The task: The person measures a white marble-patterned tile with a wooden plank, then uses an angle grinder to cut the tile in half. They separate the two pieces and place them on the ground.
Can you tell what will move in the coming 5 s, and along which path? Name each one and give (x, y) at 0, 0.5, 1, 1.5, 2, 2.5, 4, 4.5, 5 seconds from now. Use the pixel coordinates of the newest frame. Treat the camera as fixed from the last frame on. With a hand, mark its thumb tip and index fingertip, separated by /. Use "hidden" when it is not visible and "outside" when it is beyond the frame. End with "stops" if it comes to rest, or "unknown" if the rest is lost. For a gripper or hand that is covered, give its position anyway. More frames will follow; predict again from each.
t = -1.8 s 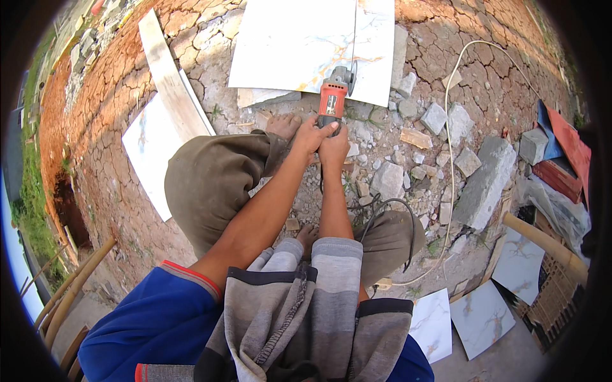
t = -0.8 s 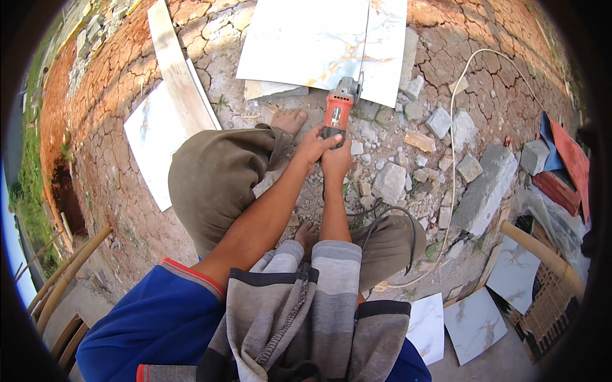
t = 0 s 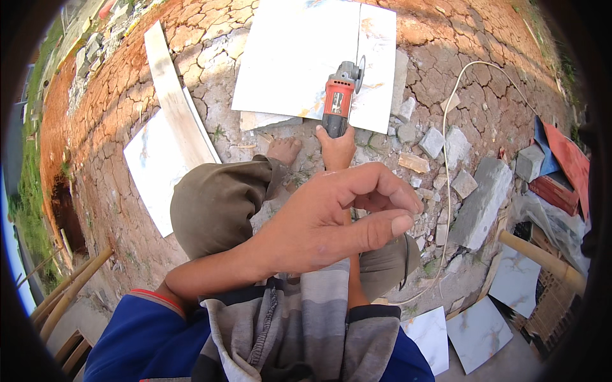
red angle grinder: (338, 97) (350, 9) (351, 7) (351, 8) (350, 11) (348, 20) (346, 41) (345, 48) (344, 57)
left hand: (391, 224)/(397, 202) (232, 141)/(416, 210) (285, 60)/(423, 148) (284, 45)/(422, 134) (290, 55)/(420, 143) (294, 116)/(423, 181) (358, 170)/(445, 234) (348, 161)/(443, 225) (373, 180)/(453, 233)
right hand: (321, 126)/(339, 126) (333, 28)/(351, 34) (336, 24)/(352, 31) (336, 24)/(352, 31) (336, 28)/(351, 35) (335, 39)/(349, 46) (332, 61)/(347, 68) (331, 69)/(346, 75) (329, 79)/(346, 84)

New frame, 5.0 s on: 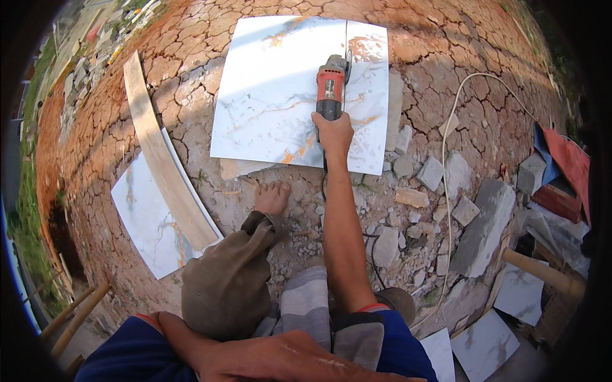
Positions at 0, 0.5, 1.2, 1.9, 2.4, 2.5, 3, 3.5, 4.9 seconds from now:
red angle grinder: (331, 87) (335, 103) (333, 119) (331, 142) (326, 164) (325, 167) (322, 181) (322, 187) outside
left hand: outside outside outside outside outside outside outside outside (415, 257)/(406, 200)
right hand: (315, 116)/(334, 118) (313, 128)/(331, 128) (312, 143)/(330, 144) (309, 164)/(328, 163) (304, 186)/(325, 180) (304, 189)/(325, 183) (302, 204)/(322, 199) (302, 208)/(322, 203) (381, 262)/(391, 247)

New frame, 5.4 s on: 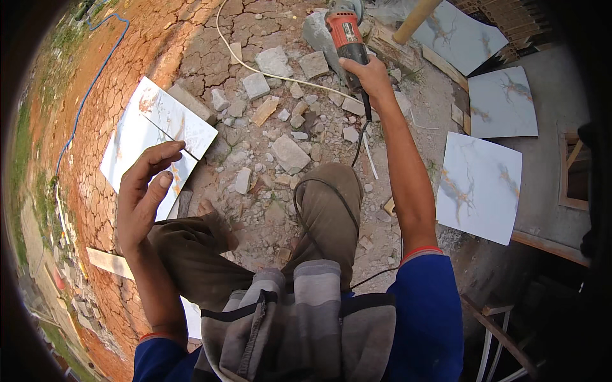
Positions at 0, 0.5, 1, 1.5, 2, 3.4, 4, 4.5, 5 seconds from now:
red angle grinder: (346, 34) (369, 163) (341, 148) stops
narrow marble-patterned tile strip: (175, 117) (175, 117) (175, 117) (175, 117) (175, 117) (175, 112) (174, 82) (193, 71) (202, 51)
left hand: (170, 169)/(178, 146) (216, 170)/(208, 151) (211, 191)/(201, 173) (213, 192)/(203, 173) (261, 196)/(245, 172) (242, 167)/(240, 161) (156, 107)/(157, 114) (160, 102)/(198, 101) (160, 96)/(202, 91)
right hand: (341, 66)/(352, 68) (362, 189)/(379, 180) (339, 172)/(356, 158) (346, 174)/(362, 154) (350, 172)/(361, 149) (204, 122)/(212, 118) (237, 127)/(242, 115) (172, 93)/(160, 56) (240, 45)/(237, 42)

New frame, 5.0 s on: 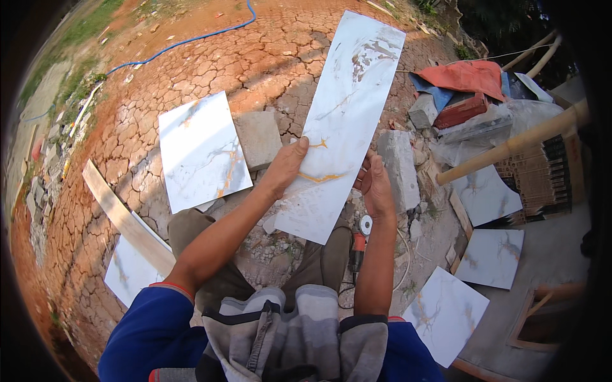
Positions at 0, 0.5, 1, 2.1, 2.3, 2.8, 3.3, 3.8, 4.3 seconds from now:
narrow marble-patterned tile strip: (342, 129) (322, 93) (256, 168) (377, 373) (344, 367) hidden hidden hidden hidden
left hand: (305, 138)/(320, 152) (338, 156)/(305, 105) (246, 45)/(223, 49) (199, 116)/(208, 116) (165, 128)/(171, 130) (190, 205)/(181, 204) (230, 195)/(230, 180) (226, 116)/(224, 106) (160, 194)/(162, 201)
right hand: (377, 154)/(364, 140) (305, 192)/(312, 177) (286, 266)/(288, 243) (372, 375)/(352, 374) (341, 369)/(322, 368) (353, 336)/(343, 343) (284, 170)/(286, 176) (248, 187)/(249, 190) (237, 166)/(245, 171)

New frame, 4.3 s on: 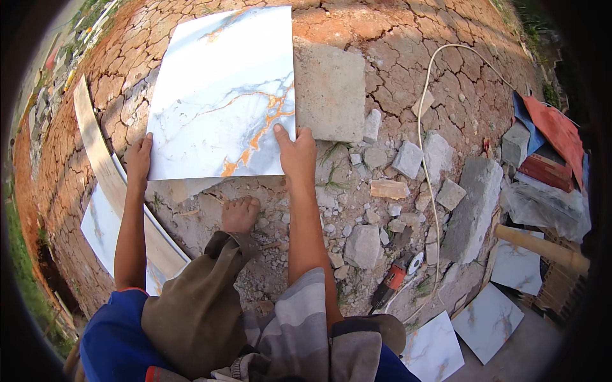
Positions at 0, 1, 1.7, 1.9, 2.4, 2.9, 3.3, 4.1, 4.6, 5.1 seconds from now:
white marble-patterned tile: (228, 95) (430, 91) (423, 88) stops
wooden plank: (110, 181) (110, 181) (110, 181) (110, 181) (127, 203) (120, 199) (184, 72) (495, 102) stops
white marble-patterned tile: (105, 229) (105, 229) (105, 229) (105, 229) (105, 229) (105, 229) (105, 229) (138, 235) (138, 237) (106, 231)
pale rectangular stone block: (182, 189) (182, 189) (190, 122) (185, 127) (149, 146) stops
left hand: (150, 137)/(154, 145) (394, 83)/(390, 88) (185, 145)/(165, 136) (181, 168)/(184, 163) (149, 246)/(146, 250) (139, 239)/(153, 246) (131, 162)/(147, 152) (160, 265)/(163, 273) (161, 291)/(170, 289) (127, 289)/(133, 275)
right hand: (277, 127)/(288, 136) (478, 151)/(478, 154) (223, 123)/(242, 106) (217, 123)/(239, 102) (209, 164)/(216, 158) (159, 232)/(167, 223) (200, 115)/(216, 109) (412, 103)/(415, 107) (162, 236)/(170, 229) (115, 234)/(121, 222)

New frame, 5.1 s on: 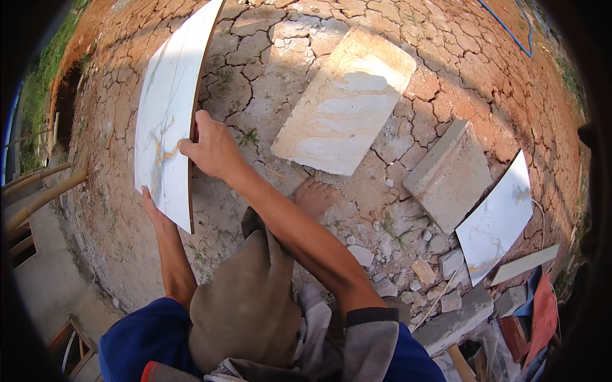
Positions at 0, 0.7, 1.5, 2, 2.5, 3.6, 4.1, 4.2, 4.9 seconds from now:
narrow marble-patterned tile strip: hidden hidden hidden hidden hidden (243, 334) outside outside outside
white marble-patterned tile: (170, 119) (412, 149) (388, 140) (384, 137) (394, 130) stops
left hand: (146, 184)/(159, 174) (339, 182)/(343, 167) (313, 186)/(316, 175) (309, 184)/(314, 176) (266, 162)/(265, 158) (401, 316)/(418, 298) (403, 379)/(432, 361) outside/(422, 367) outside/(484, 357)
right hand: (194, 141)/(207, 132) (461, 209)/(450, 212) (439, 194)/(432, 201) (424, 210)/(430, 209) (422, 336)/(436, 333) (243, 331)/(239, 327) outside outside unknown

